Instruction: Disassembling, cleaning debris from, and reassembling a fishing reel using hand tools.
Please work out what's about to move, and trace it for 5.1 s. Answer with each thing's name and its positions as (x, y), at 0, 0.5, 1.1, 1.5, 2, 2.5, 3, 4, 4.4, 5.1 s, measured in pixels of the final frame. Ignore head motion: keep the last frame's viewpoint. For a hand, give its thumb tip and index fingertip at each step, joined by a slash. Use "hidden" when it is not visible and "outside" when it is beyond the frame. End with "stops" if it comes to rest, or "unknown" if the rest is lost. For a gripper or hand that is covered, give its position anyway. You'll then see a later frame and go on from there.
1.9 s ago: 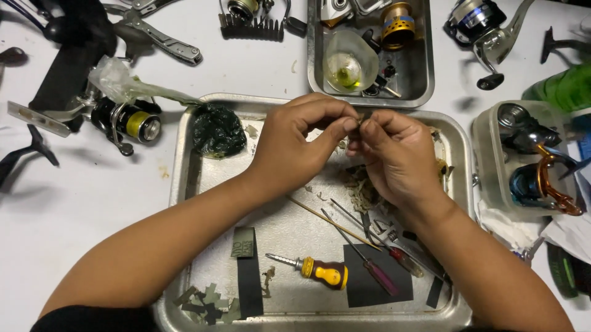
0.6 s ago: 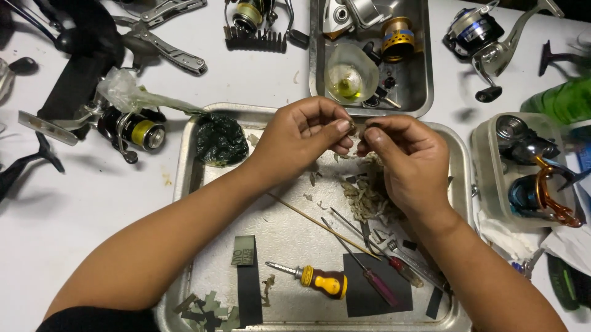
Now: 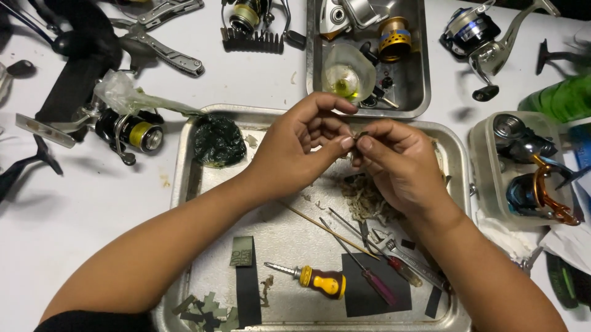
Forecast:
small dark sandpaper piece: (360, 138) (356, 133) (363, 136) (360, 136) (354, 136) hidden hidden hidden (355, 125) (355, 126)
left hand: (352, 139)/(353, 102) (342, 132)/(352, 123) (350, 139)/(350, 119) (349, 142)/(350, 112) (349, 138)/(354, 109) (352, 145)/(353, 120) (351, 138)/(351, 122) (350, 133)/(354, 120) (354, 138)/(356, 109) (352, 130)/(353, 118)
right hand: (362, 140)/(362, 135) (357, 136)/(362, 129) (366, 138)/(369, 134) (367, 140)/(373, 132) (353, 143)/(357, 129) (352, 141)/(357, 128) (354, 144)/(354, 131) (357, 138)/(364, 123) (354, 137)/(363, 120) (352, 132)/(356, 131)

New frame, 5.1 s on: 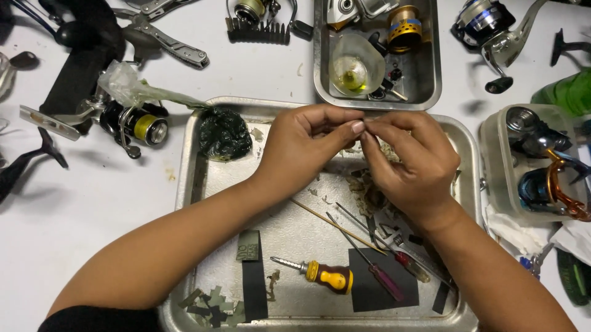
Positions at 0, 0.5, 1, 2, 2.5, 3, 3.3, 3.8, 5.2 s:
small metal reel part: (363, 124) (365, 123) (359, 126) hidden hidden hidden hidden hidden (357, 137)
small dark sandpaper piece: (366, 120) (367, 121) hidden hidden hidden hidden (326, 165) stops
crumpled white tissue wad: hidden hidden hidden hidden hidden hidden hidden (479, 192) (391, 129)
left hand: (363, 124)/(364, 111) (357, 121)/(368, 108) (359, 126)/(360, 111) (330, 105)/(338, 88) (356, 164)/(369, 144) (369, 156)/(376, 152) (354, 124)/(357, 121) (354, 125)/(357, 119) (359, 149)/(367, 113)
right hand: (362, 126)/(366, 125) (367, 128)/(370, 127) (356, 135)/(360, 136) (423, 72)/(415, 63) (444, 171)/(441, 155) (401, 163)/(399, 133) (444, 224)/(435, 199) (494, 190)/(494, 177) (386, 134)/(389, 123)

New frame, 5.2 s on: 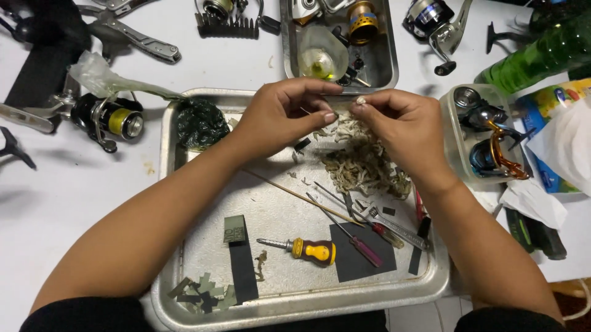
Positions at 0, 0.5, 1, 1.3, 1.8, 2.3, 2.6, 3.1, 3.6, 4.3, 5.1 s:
crumpled white tissue wad: (359, 104) (335, 122) (330, 122) (337, 125) (343, 122) (333, 116) (336, 113) (336, 123) (337, 122) (333, 119) (391, 153)
left hand: (334, 121)/(338, 89) (332, 122)/(335, 80) (325, 114)/(338, 92) (330, 116)/(345, 95) (340, 132)/(345, 107) (322, 93)/(332, 76) (325, 104)/(339, 86) (336, 124)/(336, 108) (335, 119)/(339, 109) (335, 119)/(333, 100) (326, 115)/(332, 101)
right hand: (356, 109)/(358, 99) (338, 126)/(337, 109) (341, 106)/(330, 104) (343, 117)/(343, 107) (356, 100)/(349, 103) (355, 113)/(354, 103) (360, 109)/(352, 101) (344, 117)/(337, 112) (341, 121)/(339, 119) (343, 116)/(335, 113) (401, 161)/(397, 154)

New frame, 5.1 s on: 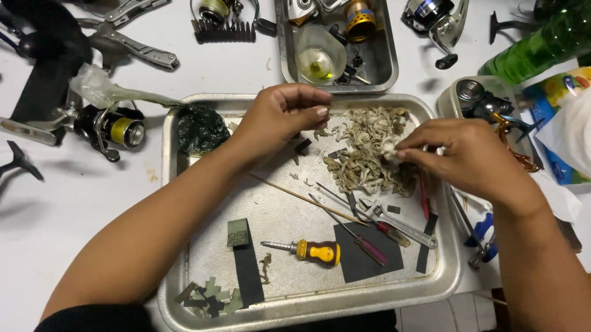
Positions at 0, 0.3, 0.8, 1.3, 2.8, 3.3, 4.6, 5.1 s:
crumpled white tissue wad: (392, 150) (374, 129) (374, 129) (374, 129) (374, 129) hidden hidden hidden
silver reel body with shaft: (301, 10) (301, 10) (301, 10) (301, 10) (295, 0) outside (283, 119) (301, 140)
silver and gold reel rotor: (330, 5) (330, 5) (330, 5) (330, 5) outside outside (329, 105) (348, 122)
left hand: (323, 116)/(329, 102) (319, 116)/(329, 98) (325, 115)/(335, 97) (332, 118)/(334, 131) (308, 120)/(308, 117) (308, 124)/(307, 116) (331, 144)/(341, 69) (351, 165)/(343, 60)
right hand: (401, 159)/(397, 152) (398, 125)/(379, 102) (334, 122)/(336, 113) (374, 49)/(372, 45) outside outside (340, 133)/(367, 87) (380, 95)/(357, 90)

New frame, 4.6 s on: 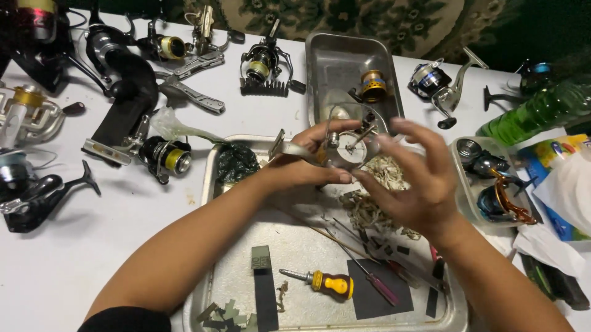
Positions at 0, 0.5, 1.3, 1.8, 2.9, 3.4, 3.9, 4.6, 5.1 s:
silver reel body with shaft: (312, 157) (328, 173) (337, 178) (336, 172) (336, 166) (336, 174) (336, 172) (333, 167) (329, 154)
silver and gold reel rotor: (351, 148) (367, 161) (382, 158) (490, 150) (505, 215) (469, 214) (464, 207) (455, 199) (457, 200)
left hand: (350, 180)/(360, 122) (367, 197)/(363, 115) (360, 180)/(352, 109) (361, 186)/(353, 109) (358, 181)/(348, 107) (362, 190)/(362, 123) (358, 188)/(357, 148) (356, 181)/(350, 154) (350, 169)/(345, 132)
right hand: (358, 171)/(382, 136) (391, 144)/(372, 139) (416, 129)/(399, 130) (490, 132)/(475, 118) (509, 202)/(484, 193) (511, 207)/(449, 195) (482, 221)/(455, 199) (482, 199)/(448, 189) (481, 200)/(443, 188)

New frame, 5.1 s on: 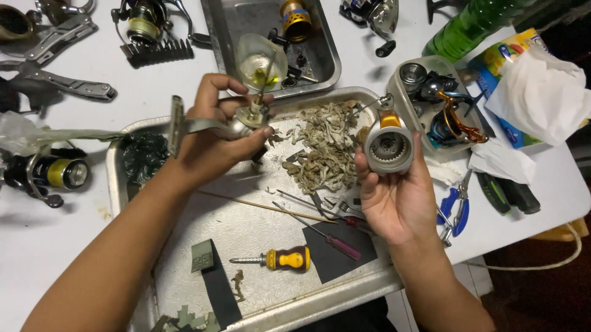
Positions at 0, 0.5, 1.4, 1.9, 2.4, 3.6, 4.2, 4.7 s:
silver reel body with shaft: (235, 124) (220, 92) (257, 25) (260, 24) (255, 38) stops
silver and gold reel rotor: (389, 146) (379, 160) (384, 176) (383, 162) (371, 162) (259, 156) (239, 143) (238, 141)
dirty tissue scrap: hidden hidden hidden hidden hidden (296, 183) (274, 171) (316, 147)
left hand: (267, 136)/(246, 93) (259, 107)/(233, 53) (235, 3)/outside (247, 32)/outside (271, 29)/outside (280, 182)/(269, 134) (267, 164)/(249, 123) (264, 161)/(247, 119)
right hand: (419, 137)/(379, 131) (409, 148)/(372, 141) (409, 160)/(383, 154) (410, 145)/(368, 145) (383, 159)/(353, 155) (366, 138)/(360, 130) (285, 182)/(285, 164) (332, 152)/(328, 144)

